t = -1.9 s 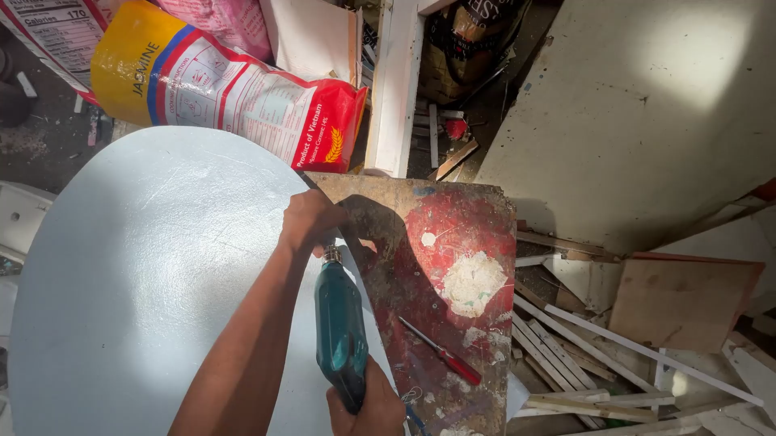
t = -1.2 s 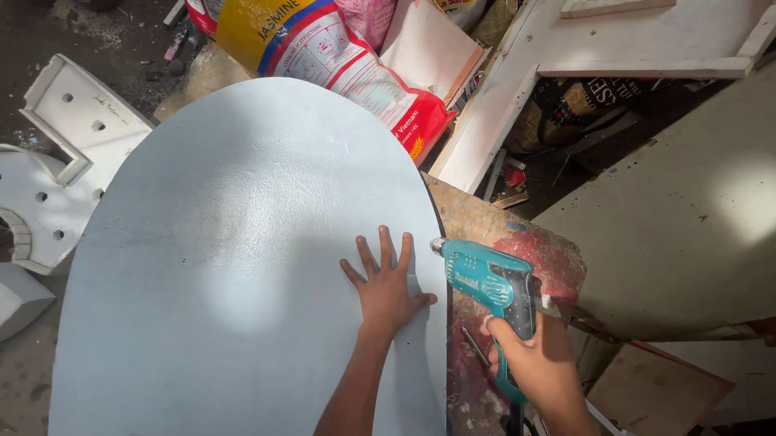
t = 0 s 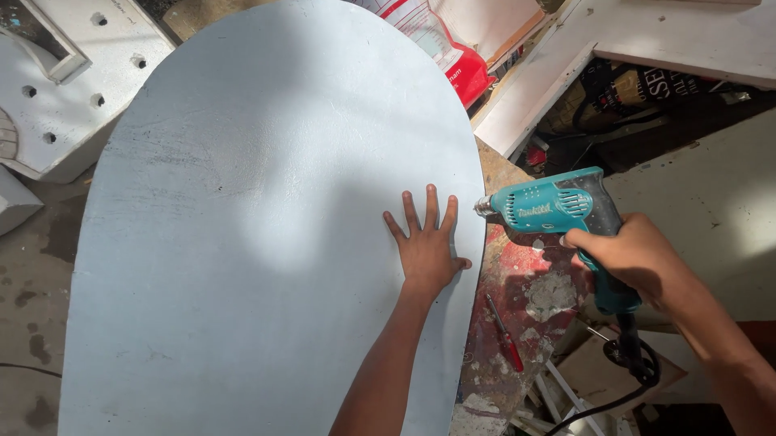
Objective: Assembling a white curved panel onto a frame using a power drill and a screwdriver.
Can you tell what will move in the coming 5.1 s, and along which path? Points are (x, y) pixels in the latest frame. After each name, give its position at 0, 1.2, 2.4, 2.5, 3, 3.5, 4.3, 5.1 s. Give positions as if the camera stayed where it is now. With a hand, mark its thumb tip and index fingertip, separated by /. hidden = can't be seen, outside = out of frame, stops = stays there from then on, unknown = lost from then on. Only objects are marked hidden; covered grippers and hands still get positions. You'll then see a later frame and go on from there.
teal power drill: (558, 211) (530, 220) (634, 291) (595, 279) (532, 258) (564, 272) (584, 257) (591, 250)
right hand: (567, 239)/(584, 255) (538, 254)/(556, 267) (605, 318)/(622, 346) (580, 312)/(587, 323) (523, 306)/(547, 273) (541, 317)/(576, 288) (591, 287)/(593, 273) (562, 279)/(567, 268)

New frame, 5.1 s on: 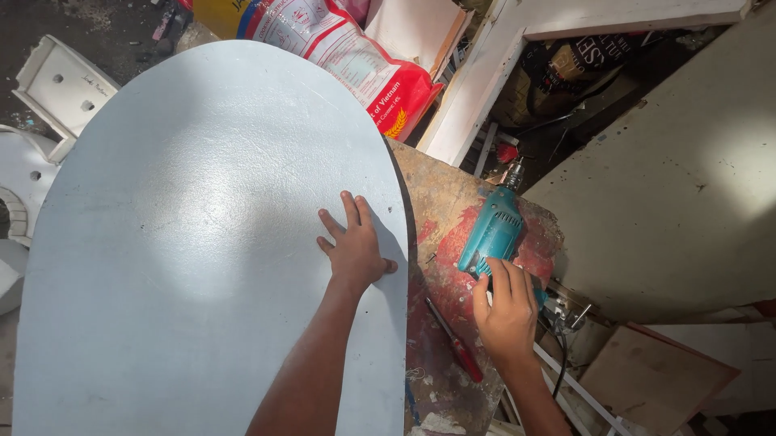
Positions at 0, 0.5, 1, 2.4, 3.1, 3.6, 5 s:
teal power drill: (496, 235) (421, 270) stops
red-handled screwdriver: (455, 340) (455, 340) (455, 340) (455, 340) (446, 280) (409, 222) (374, 203)
left hand: (395, 267)/(358, 200) (386, 268)/(355, 202) (374, 269)/(353, 202) (377, 270)/(355, 202) (371, 263)/(356, 202) (370, 268)/(353, 203) (375, 263)/(353, 204)
right hand: (488, 274)/(489, 261) (422, 257)/(423, 254) (397, 204)/(396, 210) (394, 207)/(404, 223) (457, 303)/(458, 277) (420, 233)/(429, 219) (397, 189)/(408, 199)

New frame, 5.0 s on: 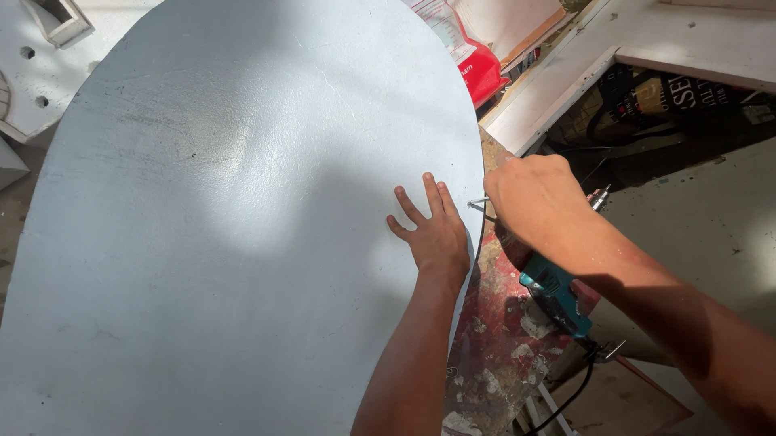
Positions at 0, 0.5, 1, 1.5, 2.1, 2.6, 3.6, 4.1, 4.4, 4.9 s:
red-handled screwdriver: (486, 200) (500, 199) (499, 199) (501, 194) (510, 191) (498, 201) (485, 210) (482, 206) (492, 213) (489, 120)
left hand: (446, 256)/(438, 189) (447, 256)/(438, 190) (448, 255)/(438, 192) (499, 217)/(492, 195) (518, 210)/(515, 204) (501, 216)/(506, 211) (458, 250)/(464, 185) stops
right hand: (509, 190)/(517, 203) (512, 187)/(524, 198) (505, 195)/(534, 213) (513, 157)/(546, 215) (521, 178)/(561, 217) (507, 205)/(526, 174) (514, 223)/(510, 211) (517, 219)/(511, 216) (505, 218)/(515, 242) (518, 207)/(517, 186)

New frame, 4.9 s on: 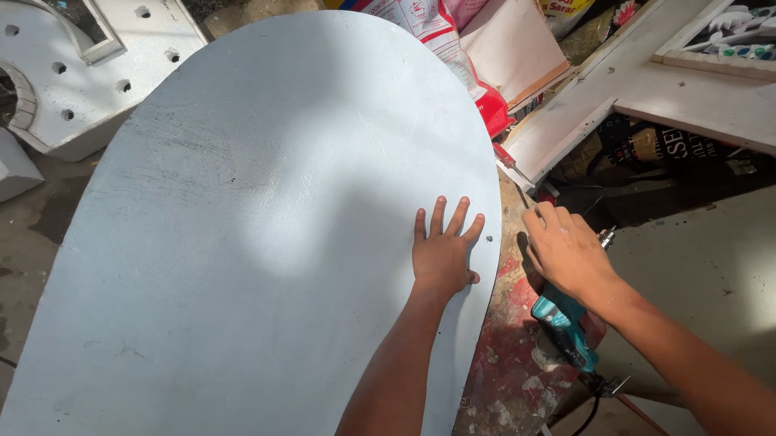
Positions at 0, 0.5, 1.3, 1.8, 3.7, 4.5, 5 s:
left hand: (475, 278)/(481, 219) (478, 279)/(483, 222) (475, 283)/(480, 223) (482, 287)/(487, 226) (486, 278)/(465, 238) unknown
right hand: (534, 244)/(533, 225) (509, 286)/(498, 272) outside/(514, 396) outside/(518, 397) (492, 173)/(474, 164) (475, 183)/(459, 181) (513, 165)/(496, 162)

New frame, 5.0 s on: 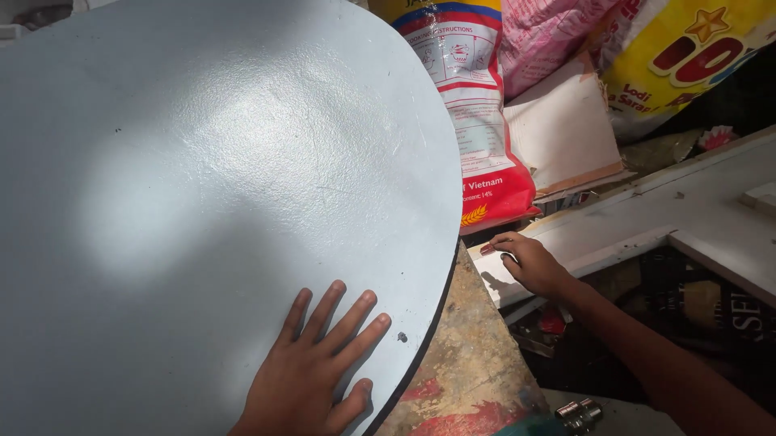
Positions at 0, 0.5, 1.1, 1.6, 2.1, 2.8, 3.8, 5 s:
red-handled screwdriver: hidden hidden outside (386, 354) (458, 405) (442, 409) (392, 368) (427, 364)
left hand: (369, 384)/(388, 323) (360, 385)/(377, 320) outside/(315, 387) (350, 404)/(323, 352) (350, 397)/(328, 340) (350, 401)/(326, 340) (348, 397)/(324, 340) (420, 371)/(417, 359)

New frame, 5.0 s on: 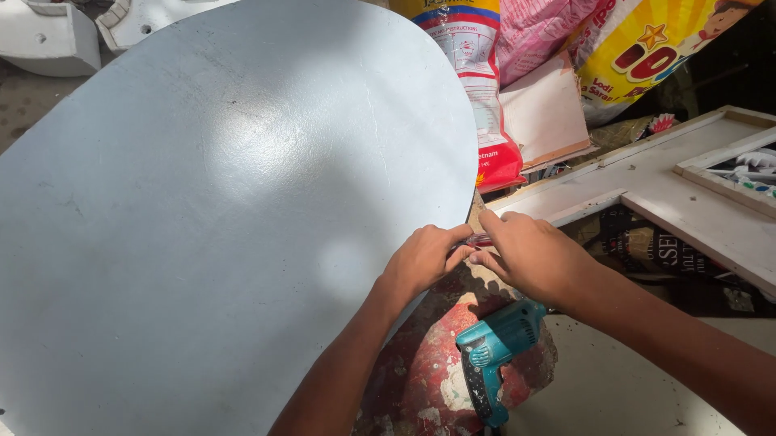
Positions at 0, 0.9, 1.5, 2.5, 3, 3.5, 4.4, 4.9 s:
red-handled screwdriver: (478, 241) (479, 257) (475, 242) (460, 279) (479, 181) (493, 263) (430, 347) (397, 358)
white curved panel: (218, 230) (218, 230) (218, 230) (193, 247) (186, 253) (198, 231) (216, 184) (287, 188)
left hand: (473, 245)/(467, 244) (472, 260)/(468, 265) (473, 246)/(475, 244) unknown
right hand: (488, 241)/(495, 242) (482, 236)/(498, 263) (480, 266)/(501, 245) (464, 297)/(466, 269) (459, 191)/(468, 192) (469, 269)/(479, 272) (418, 341)/(413, 367) (389, 363)/(392, 385)

